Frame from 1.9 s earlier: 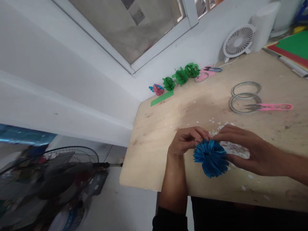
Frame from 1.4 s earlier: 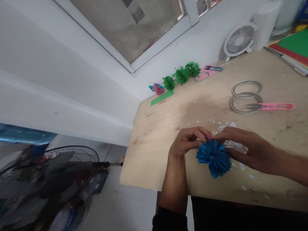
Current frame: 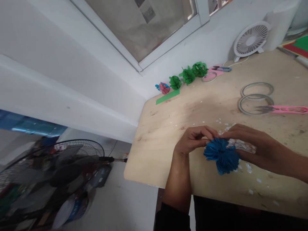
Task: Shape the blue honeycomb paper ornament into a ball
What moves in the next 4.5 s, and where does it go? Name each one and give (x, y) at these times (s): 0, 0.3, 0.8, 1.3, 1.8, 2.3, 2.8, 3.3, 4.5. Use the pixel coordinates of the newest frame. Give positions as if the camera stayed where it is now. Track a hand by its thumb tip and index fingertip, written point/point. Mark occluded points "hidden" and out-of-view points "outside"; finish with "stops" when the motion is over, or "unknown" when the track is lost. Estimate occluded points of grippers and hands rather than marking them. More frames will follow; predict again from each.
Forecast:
blue honeycomb paper ornament: (222, 155) (223, 157) (226, 161) (226, 162) (228, 158) (216, 145) (201, 154) (210, 156) (219, 155)
left hand: (212, 144)/(211, 143) (213, 146)/(212, 144) (214, 147)/(215, 147) (215, 147)/(217, 148) (215, 143)/(215, 143) (204, 134)/(201, 134) (196, 138)/(192, 141) (202, 139)/(200, 142) (207, 139)/(204, 142)
right hand: (231, 150)/(218, 140) (231, 153)/(223, 142) (232, 159)/(226, 151) (232, 157)/(232, 158) (234, 150)/(225, 142) (232, 137)/(221, 130) (232, 144)/(221, 140) (227, 159)/(212, 140) (226, 146)/(225, 152)

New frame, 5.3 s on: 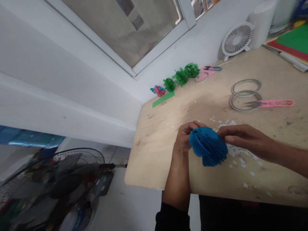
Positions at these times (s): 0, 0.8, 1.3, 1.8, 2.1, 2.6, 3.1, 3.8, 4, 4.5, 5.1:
blue honeycomb paper ornament: (208, 146) (207, 148) (208, 148) (209, 145) (214, 136) (214, 127) (211, 125) (211, 126) (211, 127) (212, 126) (208, 121)
left hand: (199, 134)/(196, 135) (200, 134)/(198, 136) (200, 132)/(199, 134) (204, 129)/(199, 131) (208, 129)/(204, 128) (207, 125)/(209, 123) (201, 116)/(215, 119) (214, 128)/(205, 114) (216, 131)/(196, 113) (219, 133)/(194, 113) (218, 127)/(191, 112)
right hand: (221, 139)/(217, 145) (218, 145)/(219, 150) (219, 142)/(218, 150) (218, 140)/(222, 149) (218, 135)/(224, 142) (220, 128)/(223, 135) (220, 127)/(221, 133) (220, 126)/(221, 133) (222, 127)/(220, 133) (225, 128)/(222, 131) (227, 125)/(221, 125)

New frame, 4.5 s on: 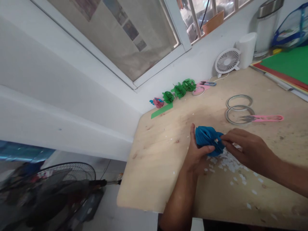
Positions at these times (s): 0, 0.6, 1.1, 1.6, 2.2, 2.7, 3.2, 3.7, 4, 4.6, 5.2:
blue honeycomb paper ornament: (210, 140) (206, 135) (206, 135) (208, 135) (208, 135) (207, 136) (206, 135) (207, 135) stops
left hand: (217, 148)/(193, 126) (216, 142)/(189, 125) (214, 143)/(189, 124) (218, 145)/(191, 122) (218, 144)/(190, 122) (219, 143)/(191, 123) (217, 143)/(191, 123) (219, 142)/(192, 123) (219, 141)/(192, 123) (219, 143)/(193, 123) (222, 144)/(194, 123)
right hand: (223, 142)/(220, 145) (224, 139)/(219, 139) (225, 137)/(217, 132) (222, 136)/(221, 132) (224, 139)/(221, 140) (222, 142)/(218, 145) (220, 145)/(216, 145) (222, 143)/(217, 143) (220, 145)/(217, 143) (223, 143)/(217, 143) (223, 140)/(222, 141)

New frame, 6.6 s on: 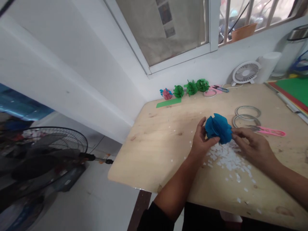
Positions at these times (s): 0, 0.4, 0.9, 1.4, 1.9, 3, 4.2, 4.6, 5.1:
blue honeycomb paper ornament: (218, 129) (222, 128) (233, 128) (237, 132) (233, 135) (221, 130) (227, 137) (218, 132) (215, 131)
left hand: (223, 138)/(206, 118) (217, 136)/(211, 120) (215, 134)/(211, 121) (231, 148)/(219, 119) (223, 138)/(221, 124) (215, 132)/(215, 126) (214, 137)/(212, 127) (207, 130)/(204, 124) (205, 128)/(201, 124)
right hand: (232, 136)/(228, 136) (232, 133)/(231, 135) (236, 133)/(231, 139) (233, 130)/(216, 124) (229, 138)/(225, 137) unknown

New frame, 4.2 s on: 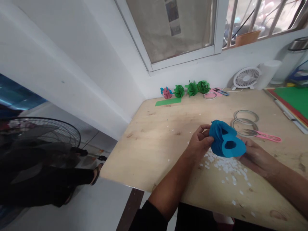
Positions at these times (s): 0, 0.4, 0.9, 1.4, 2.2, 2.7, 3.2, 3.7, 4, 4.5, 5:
blue honeycomb paper ornament: (226, 139) (217, 134) (214, 133) (214, 132) (214, 132) (214, 132) (215, 133) stops
left hand: (215, 139)/(212, 129) (208, 132)/(204, 126) (205, 130)/(201, 125) (206, 130)/(199, 125) (213, 134)/(201, 126) (214, 134)/(201, 126) (218, 139)/(206, 126) (219, 141)/(208, 128) (218, 139)/(210, 128) (214, 134)/(207, 124) (212, 133)/(207, 124)
right hand: (231, 141)/(226, 145) (231, 134)/(227, 135) (228, 131)/(224, 133) (221, 133)/(222, 130) (221, 135)/(220, 133) (223, 135)/(220, 134) (224, 136)/(221, 136) (226, 135)/(224, 139) (226, 135)/(223, 137) (222, 134)/(225, 137) (220, 136)/(225, 136)

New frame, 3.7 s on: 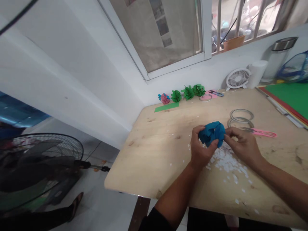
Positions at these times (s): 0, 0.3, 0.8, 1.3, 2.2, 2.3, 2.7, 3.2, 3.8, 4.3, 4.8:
left hand: (216, 140)/(205, 129) (215, 139)/(207, 129) (211, 134)/(204, 125) (209, 133)/(204, 125) (208, 136)/(207, 127) (210, 136)/(208, 129) (210, 138)/(208, 131) (207, 135)/(208, 135) (207, 134)/(208, 136) (209, 136)/(212, 138) (209, 135)/(210, 134)
right hand: (222, 135)/(222, 139) (222, 134)/(221, 136) (218, 134)/(222, 136) (217, 135)/(222, 135) (214, 135)/(222, 138) (214, 135)/(222, 138) (216, 135)/(222, 137) (217, 136)/(220, 139) stops

